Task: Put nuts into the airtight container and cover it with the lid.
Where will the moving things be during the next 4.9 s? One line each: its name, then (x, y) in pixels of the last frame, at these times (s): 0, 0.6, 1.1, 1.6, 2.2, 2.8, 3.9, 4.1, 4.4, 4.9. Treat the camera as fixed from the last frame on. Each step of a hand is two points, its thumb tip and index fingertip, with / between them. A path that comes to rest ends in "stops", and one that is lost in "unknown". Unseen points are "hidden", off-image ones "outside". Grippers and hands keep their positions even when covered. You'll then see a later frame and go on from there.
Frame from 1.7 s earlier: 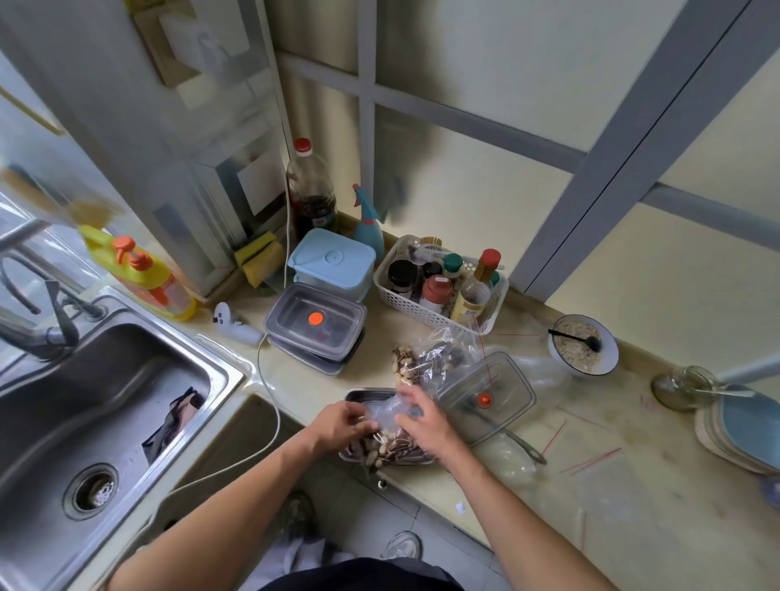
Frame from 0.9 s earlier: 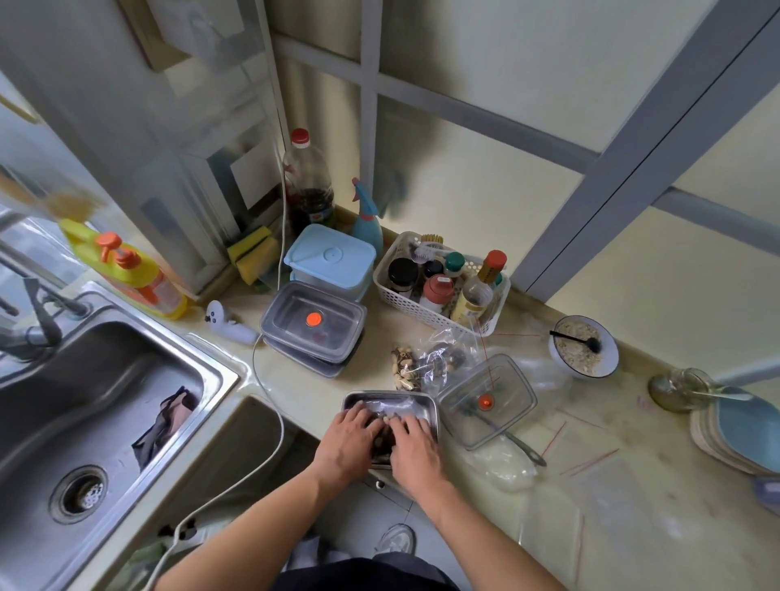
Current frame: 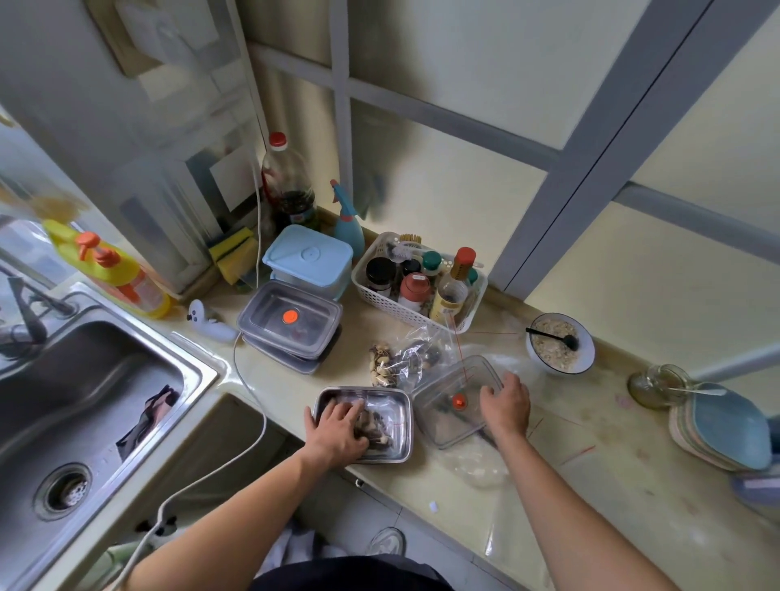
clear lid with orange valve: (458, 400) (409, 372) (360, 411) (361, 431) (365, 424) stops
left hand: (365, 434)/(361, 394) (351, 377)/(359, 383) (320, 427)/(309, 397) (333, 440)/(312, 403) (335, 412)/(320, 398) (367, 463)/(353, 383) (347, 473)/(351, 389) (347, 473)/(350, 388) (349, 471)/(350, 386) (352, 456)/(317, 421)
right hand: (490, 390)/(503, 377) (455, 359)/(455, 370) (426, 410)/(403, 389) (412, 429)/(417, 419) (418, 416)/(418, 422) (395, 410)/(412, 403) (350, 461)/(367, 388) (349, 461)/(366, 387) (348, 460)/(365, 385) (368, 456)/(402, 423)

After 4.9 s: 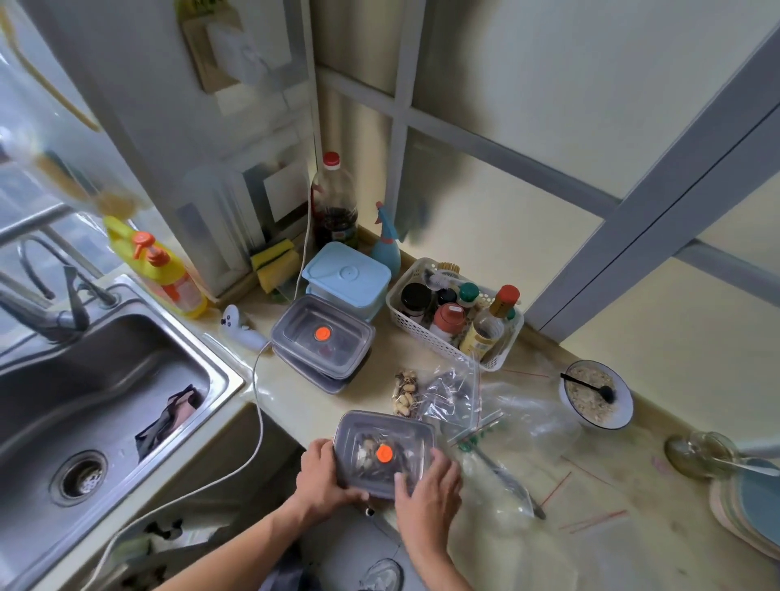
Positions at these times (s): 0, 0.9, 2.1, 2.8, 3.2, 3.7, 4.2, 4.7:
steel food container: (384, 458) (358, 302) (345, 261) stops
clear lid with orange valve: (384, 453) (360, 295) (346, 255) stops
plastic bag of nuts: (378, 458) (354, 304) (342, 261) stops
steel food container: (322, 339) (322, 339) (329, 347) (368, 453) (369, 458) (369, 447) (360, 449) (357, 454)
clear lid with orange valve: (322, 333) (322, 333) (322, 333) (366, 447) (371, 455) (366, 440) (356, 442) (356, 448)
left hand: (374, 489)/(336, 444) (310, 300)/(314, 288) (291, 311)/(290, 315) (313, 428)/(315, 439) (322, 476)/(341, 433) (312, 445)/(336, 400) (322, 430)/(330, 414) (345, 486)/(386, 414)
right hand: (386, 489)/(424, 458) (398, 310)/(412, 313) (387, 280)/(383, 292) (409, 461)/(405, 467) (363, 478)/(380, 441) (310, 458)/(348, 424) (350, 435)/(370, 420) (376, 440)/(414, 441)

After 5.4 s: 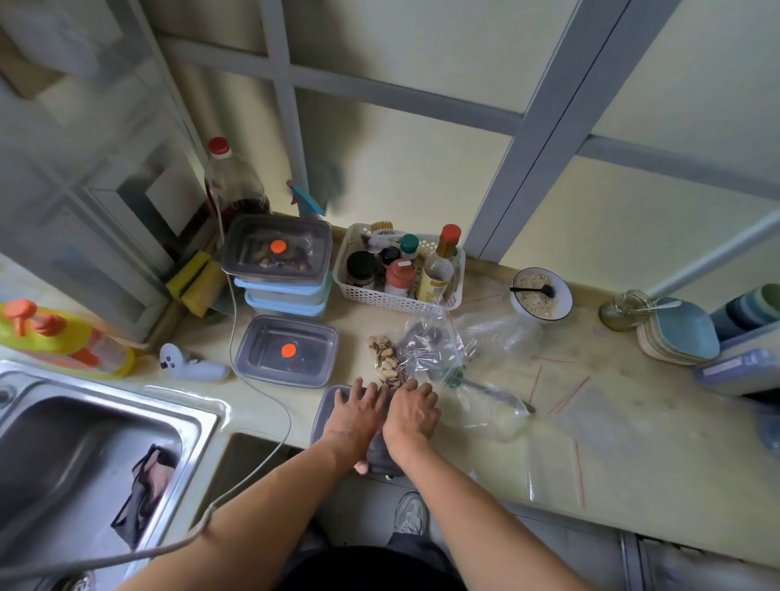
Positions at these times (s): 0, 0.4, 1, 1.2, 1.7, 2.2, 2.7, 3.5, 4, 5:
clear lid with orange valve: (362, 428) (368, 428) (368, 418) (402, 360) (486, 358) stops
plastic bag of nuts: (397, 357) (397, 357) (397, 357) (398, 354) (399, 346) (408, 340) (383, 357) (369, 390) (367, 419) (377, 430)
left hand: (359, 467)/(380, 381) (366, 453)/(378, 381) (387, 382)/(371, 376) (334, 334)/(334, 343) (426, 388)/(429, 358) (382, 360)/(394, 340) (360, 340)/(350, 335) (351, 395)/(347, 375) (362, 400)/(337, 382) (371, 436)/(376, 414)
right hand: (411, 392)/(412, 387) (384, 407)/(409, 398) (395, 397)/(393, 395) (438, 352)/(437, 354) (502, 396)/(501, 393) (488, 373)/(505, 356) (395, 349)/(386, 355) (369, 376)/(375, 370) (368, 398)/(386, 408) (492, 385)/(512, 379)

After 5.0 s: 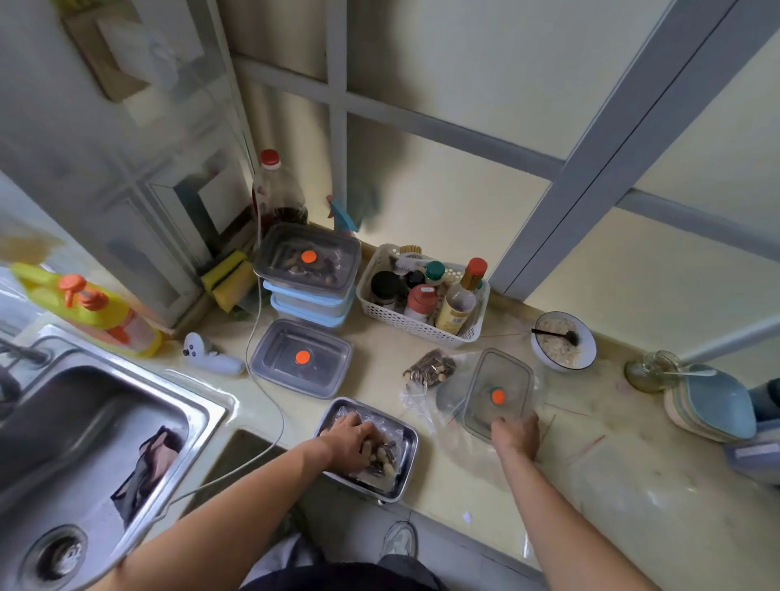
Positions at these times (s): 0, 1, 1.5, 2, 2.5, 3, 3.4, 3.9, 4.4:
clear lid with orange valve: (498, 396) (364, 408) (366, 450) (361, 442) (364, 444) stops
left hand: (368, 457)/(377, 435) (317, 363)/(332, 384) (329, 416)/(322, 416) (327, 407)/(325, 404) (320, 410)/(323, 405) (344, 498)/(368, 404) (347, 492)/(364, 403) (342, 473)/(366, 404) (340, 478)/(361, 409)
right hand: (499, 426)/(522, 424) (385, 410)/(389, 409) (393, 435)/(404, 428) (401, 434)/(413, 430) (419, 435)/(419, 430) (359, 451)/(394, 412) (344, 493)/(392, 407) (344, 491)/(390, 405) (382, 444)/(424, 428)

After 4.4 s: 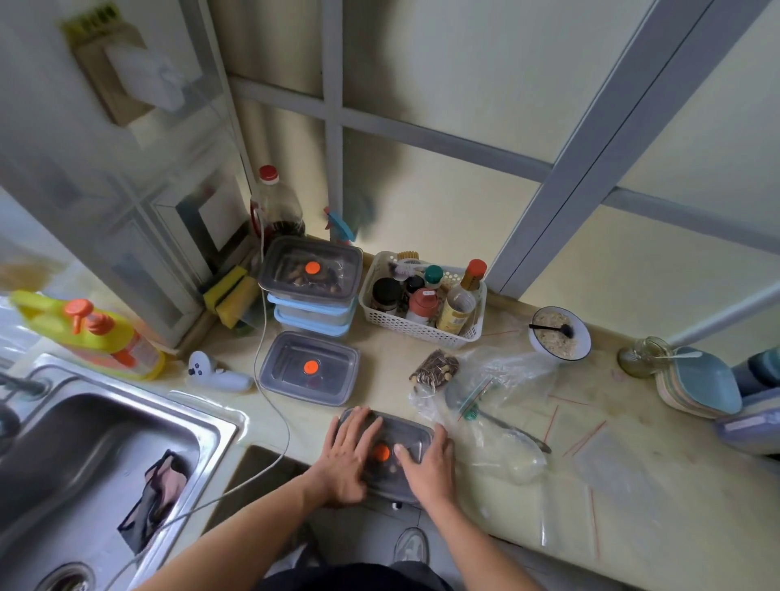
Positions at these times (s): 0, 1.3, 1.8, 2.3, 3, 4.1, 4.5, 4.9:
steel food container: (384, 457) (315, 256) stops
clear lid with orange valve: (383, 452) (314, 247) stops
steel food container: (311, 370) (311, 370) (311, 370) (340, 397) (371, 409) (350, 420) (336, 402) (334, 401)
clear lid with orange valve: (311, 367) (311, 367) (311, 367) (343, 394) (372, 407) (351, 417) (338, 400) (337, 398)
left hand: (360, 484)/(374, 414) (279, 259)/(265, 235) (266, 352)/(257, 347) (289, 400)/(287, 404) (299, 444)/(325, 420) (300, 387)/(303, 380) (270, 410)/(271, 414) (295, 430)/(287, 419)
right hand: (397, 447)/(436, 428) (334, 259)/(354, 241) (367, 332)/(375, 334) (369, 394)/(372, 376) (339, 424)/(341, 397) (392, 433)/(380, 437) (352, 433)/(346, 427) (311, 451)/(316, 421)

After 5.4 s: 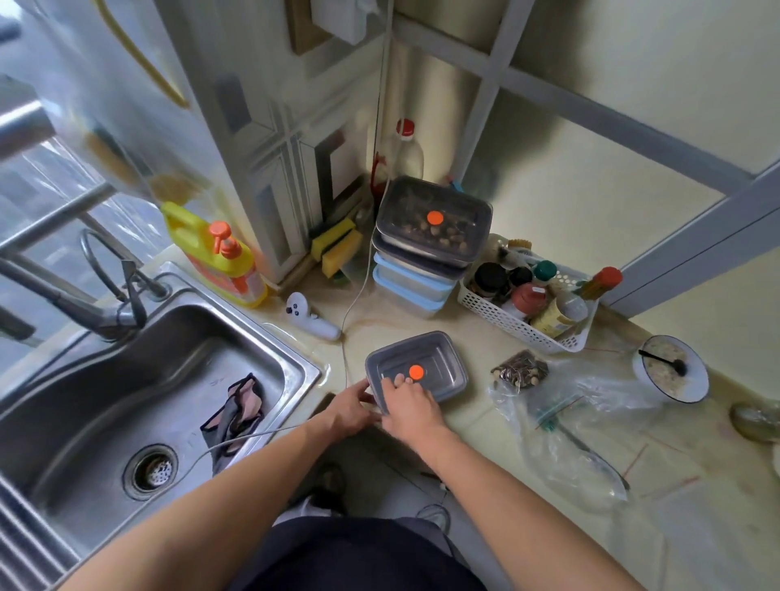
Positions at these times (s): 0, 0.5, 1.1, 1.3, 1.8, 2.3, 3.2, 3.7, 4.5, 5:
steel food container: (416, 374) (416, 372) (407, 358) stops
clear lid with orange valve: (416, 372) (419, 372) (505, 353) (526, 421) (523, 439) (523, 439) (523, 439) (523, 439) (523, 439) (515, 445)
plastic bag of nuts: (519, 372) (519, 372) (519, 372) (519, 372) (520, 369) (508, 358) (453, 383) (406, 363) (399, 353) (407, 356)
left hand: (384, 419)/(385, 381) (377, 387)/(383, 392) (361, 357)/(349, 351) (380, 365)/(364, 355) (426, 399)/(417, 373) (424, 402)/(423, 378) (447, 337)/(478, 355) (380, 322)/(406, 335) (386, 367)/(392, 367) (461, 404)/(461, 414)
right hand: (387, 411)/(389, 381) (391, 402)/(400, 387) (574, 359)/(558, 354) (605, 402)/(588, 405) (535, 365)/(541, 362) (498, 373)/(520, 349) (444, 337)/(431, 319) (398, 329)/(409, 337) (410, 365)/(416, 347) (518, 373)/(515, 376)

